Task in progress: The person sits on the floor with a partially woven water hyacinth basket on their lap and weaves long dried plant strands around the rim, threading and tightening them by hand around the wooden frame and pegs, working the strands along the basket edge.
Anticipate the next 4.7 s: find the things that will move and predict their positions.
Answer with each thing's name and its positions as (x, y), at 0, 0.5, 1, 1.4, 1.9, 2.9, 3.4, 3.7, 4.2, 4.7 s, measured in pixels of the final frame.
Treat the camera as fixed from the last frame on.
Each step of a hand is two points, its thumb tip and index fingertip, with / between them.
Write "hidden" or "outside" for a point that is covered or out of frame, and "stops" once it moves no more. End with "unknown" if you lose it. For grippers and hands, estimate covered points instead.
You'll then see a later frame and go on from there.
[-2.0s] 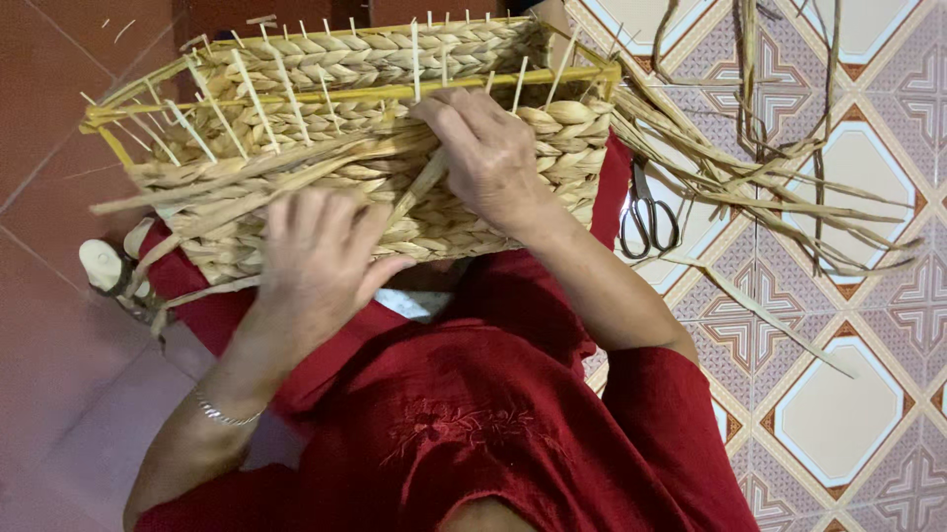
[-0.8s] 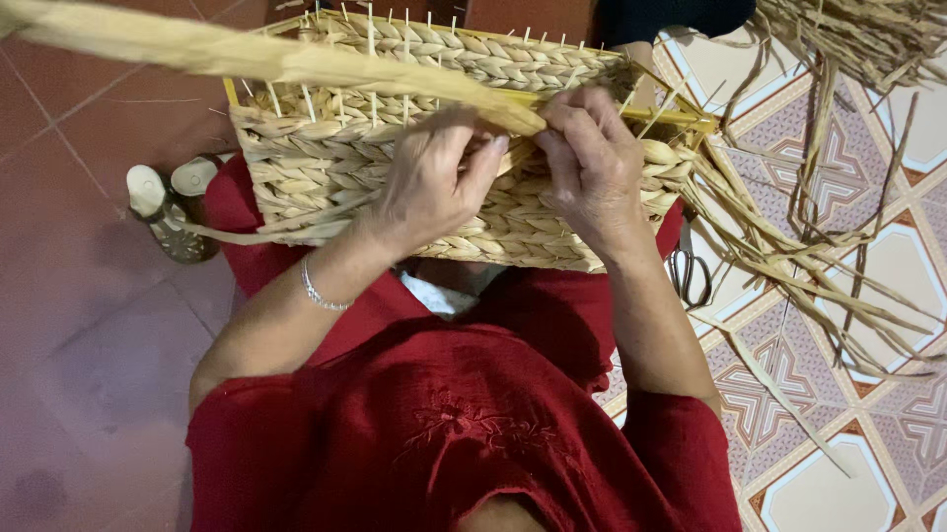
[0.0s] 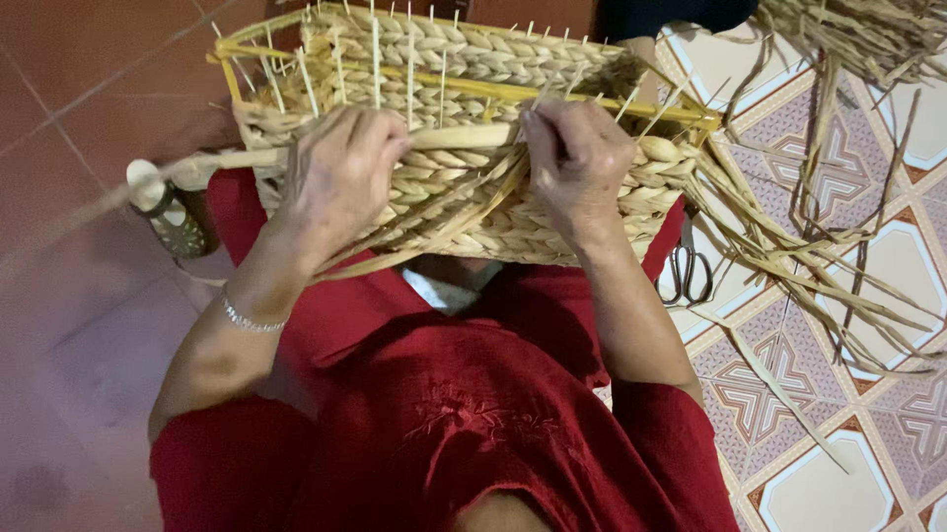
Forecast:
woven water hyacinth basket: (466, 140) (466, 148) (470, 141) (472, 138) (478, 141) (474, 118) (469, 99) stops
long dried weaving strand: (266, 157) (279, 118) (263, 122) (257, 111) (194, 118) (334, 118) stops
split dried weaving strand: (385, 259) (410, 237) (325, 178) (350, 215) (286, 110) (559, 38) (593, 11) (544, 139) (443, 36) (432, 27)
left hand: (406, 136)/(395, 135) (440, 236)/(423, 184) (359, 195)/(356, 167) (336, 222)/(320, 215) (354, 110)/(341, 108) (452, 19)/(473, 23) (490, 91)/(528, 99) (484, 66)/(486, 72) (424, 10)/(411, 4) outside
right hand: (531, 107)/(538, 104) (532, 123)/(513, 112) (510, 153)/(510, 140) (509, 168)/(514, 151) (518, 173)/(521, 161) (526, 172)/(522, 145) (507, 158)/(519, 126) (531, 134)/(557, 126) (527, 115)/(564, 87) (601, 124)/(607, 126)

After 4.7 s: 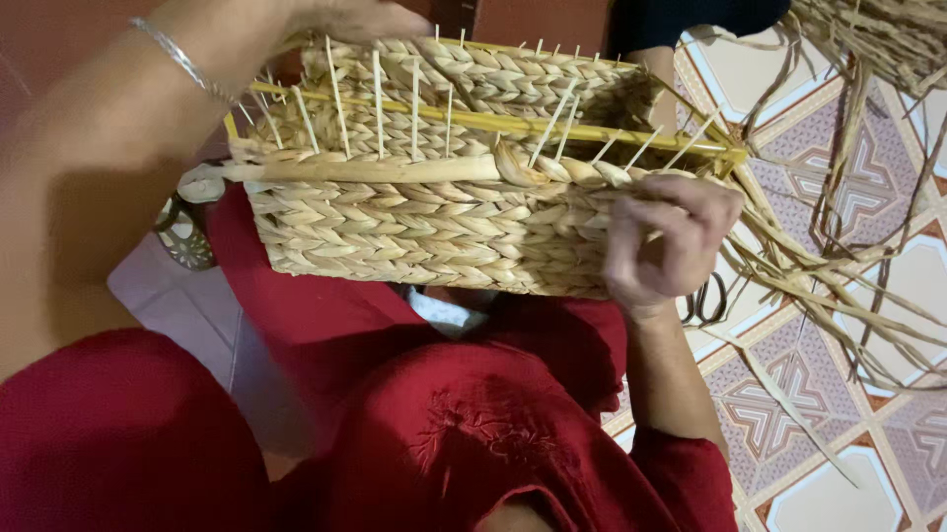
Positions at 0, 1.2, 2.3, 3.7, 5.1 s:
woven water hyacinth basket: (476, 170) (486, 199) (482, 201) (468, 223) (506, 244)
long dried weaving strand: (326, 171) (326, 171) (326, 171) (326, 171) (210, 224)
split dried weaving strand: (436, 71) (363, 123) (495, 154) (331, 212) (215, 321)
left hand: (440, 41)/(447, 26) (363, 176)/(383, 128) (513, 112)/(508, 119) (281, 239)/(274, 248) (387, 271)/(393, 269)
right hand: (617, 199)/(623, 208) (724, 230)/(750, 195) (710, 233)/(696, 196) (693, 225)/(726, 190) (521, 236)/(505, 217)

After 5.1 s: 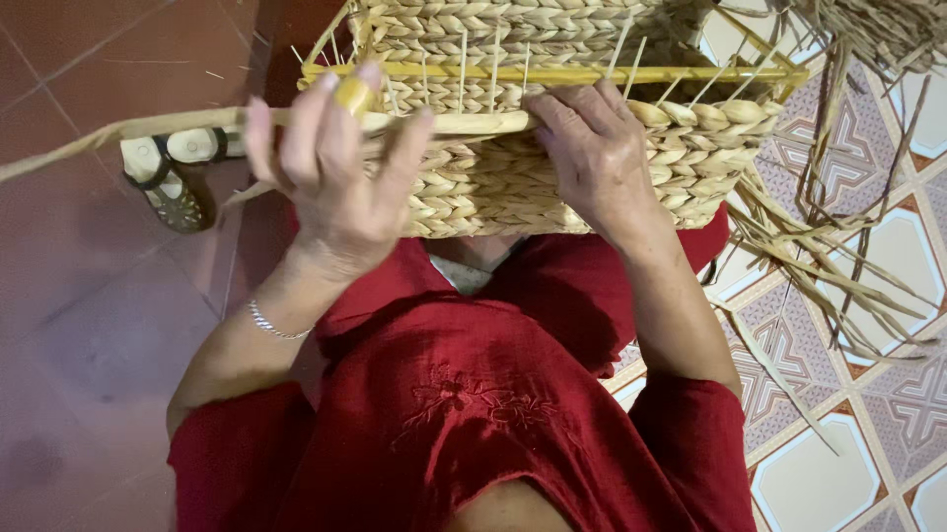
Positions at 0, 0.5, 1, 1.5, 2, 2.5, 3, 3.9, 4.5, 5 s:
woven water hyacinth basket: (540, 118) (533, 107) (544, 105) (557, 115) (557, 119) (559, 111) (553, 102) (566, 106) (563, 123) (564, 131)
long dried weaving strand: (237, 118) (268, 18) (278, 129) (273, 159) (290, 178) (232, 202) (295, 162) (402, 229) (415, 208) (234, 165)
split dried weaving strand: (252, 192) (338, 151) (364, 205) (405, 198) (433, 184) (275, 174) (254, 44) (382, 137) (341, 133) (261, 233)
left hand: (424, 143)/(432, 137) (516, 93)/(518, 61) (513, 157)/(517, 153) (401, 141)/(385, 134) (440, 192)/(424, 160) (422, 136)/(414, 118) (491, 76)/(494, 31) (406, 136)/(397, 123) (414, 200)/(393, 170) (387, 137)/(389, 133)
right hand: (548, 127)/(538, 97) (555, 103)/(552, 92) (544, 95)/(540, 86) (530, 106)/(541, 109) (524, 97)/(523, 97) (524, 123)/(515, 106) (530, 100)/(536, 96) (514, 94)/(523, 96) (503, 116)/(499, 98) (490, 137)/(484, 116)

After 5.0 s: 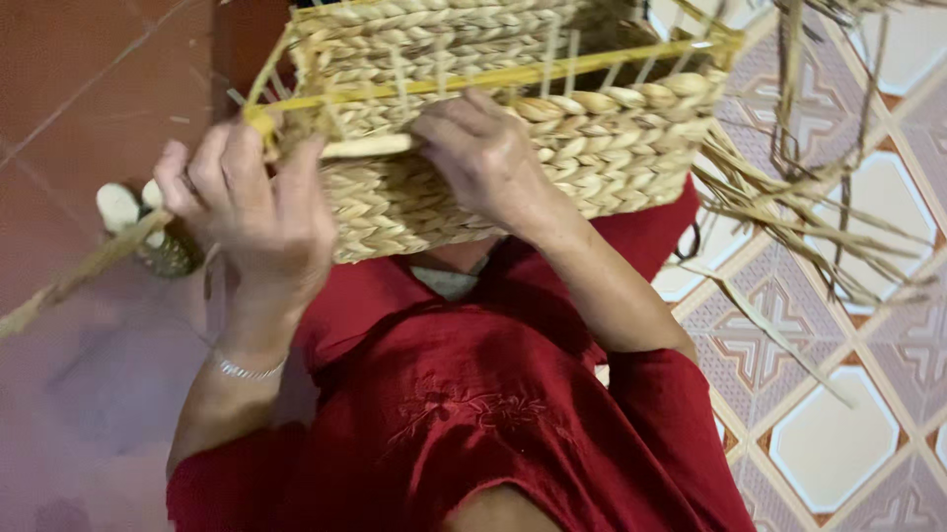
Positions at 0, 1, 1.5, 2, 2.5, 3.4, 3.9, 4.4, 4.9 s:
woven water hyacinth basket: (496, 121) (483, 97) (486, 102) (491, 105) (487, 95) (485, 101) (496, 99) (495, 102) (492, 128)
long dried weaving strand: (192, 204) (207, 155) (278, 160) (318, 146) (242, 199) (338, 236) (340, 237) (330, 218) (330, 218)
split dried weaving strand: (212, 266) (270, 221) (324, 191) (344, 169) (272, 62) (265, 82) (294, 78) (281, 154) (285, 129)
left hand: (317, 155)/(316, 151) (388, 147)/(386, 130) (303, 149)/(287, 146) (352, 189)/(332, 168) (362, 142)/(361, 129) (335, 137)/(322, 96) (356, 118)/(360, 107) (315, 152)/(302, 155) (274, 137)/(261, 147)
right hand: (426, 138)/(413, 119) (426, 105)/(406, 98) (413, 96)/(417, 96) (414, 102)/(393, 95) (409, 110)/(410, 100) (390, 130)/(392, 122) (405, 115)/(404, 115) (422, 121)/(419, 100) (686, 133)/(687, 114)

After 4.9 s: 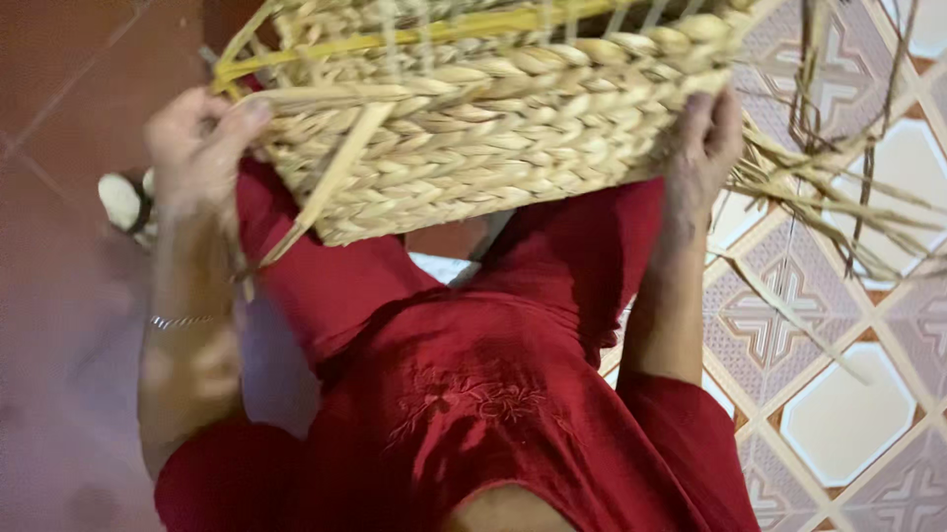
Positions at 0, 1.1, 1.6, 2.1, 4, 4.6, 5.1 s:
woven water hyacinth basket: (488, 96) (443, 93) (440, 90) (445, 74) (490, 36) stops
split dried weaving strand: (266, 103) (244, 111) (221, 114) (232, 105) (201, 84) stops
thick dried hyacinth stalk: hidden hidden hidden (782, 152) (380, 61) (412, 90) (438, 95)
left hand: (255, 113)/(242, 124) (219, 128)/(209, 125) (205, 137)/(199, 146) (216, 131)/(212, 141) (104, 19)/outside (276, 103)/(268, 67) (363, 167)/(372, 180)
right hand: (701, 95)/(702, 74) (752, 104)/(757, 105) (784, 89)/(784, 91) (735, 75)/(750, 72) (435, 111)/(429, 128) (470, 115)/(460, 122) (481, 74)/(464, 70)

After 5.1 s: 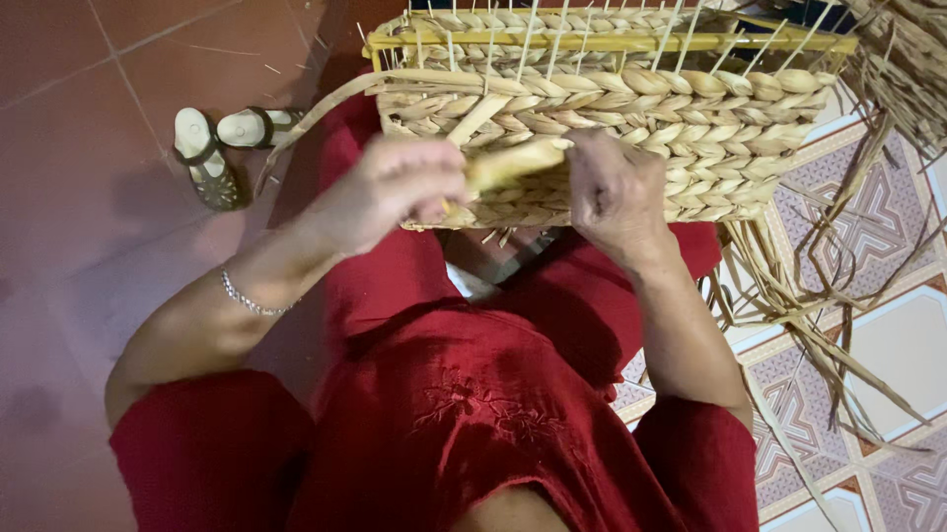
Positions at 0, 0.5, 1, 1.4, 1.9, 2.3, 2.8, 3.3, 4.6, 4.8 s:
thick dried hyacinth stalk: (540, 154) (533, 173) (516, 173) (521, 194) (529, 201) (526, 202) (543, 131) (546, 164) (550, 187) (551, 200)
left hand: (459, 190)/(461, 202) (459, 151)/(459, 140) (454, 171)/(450, 142) (496, 207)/(485, 206) (517, 222)/(534, 164) (512, 201)/(522, 177) (356, 114)/(388, 86) (472, 158)/(488, 101) (515, 193)/(510, 184) (523, 217)/(511, 212)
right hand: (578, 148)/(566, 140) (561, 179)/(558, 178) (539, 188)/(536, 164) (552, 180)/(550, 178) (554, 179)/(549, 172) (550, 199)/(548, 181) (593, 190)/(593, 148) (597, 188)/(599, 176) (587, 182)/(586, 185) (585, 187)/(584, 187)

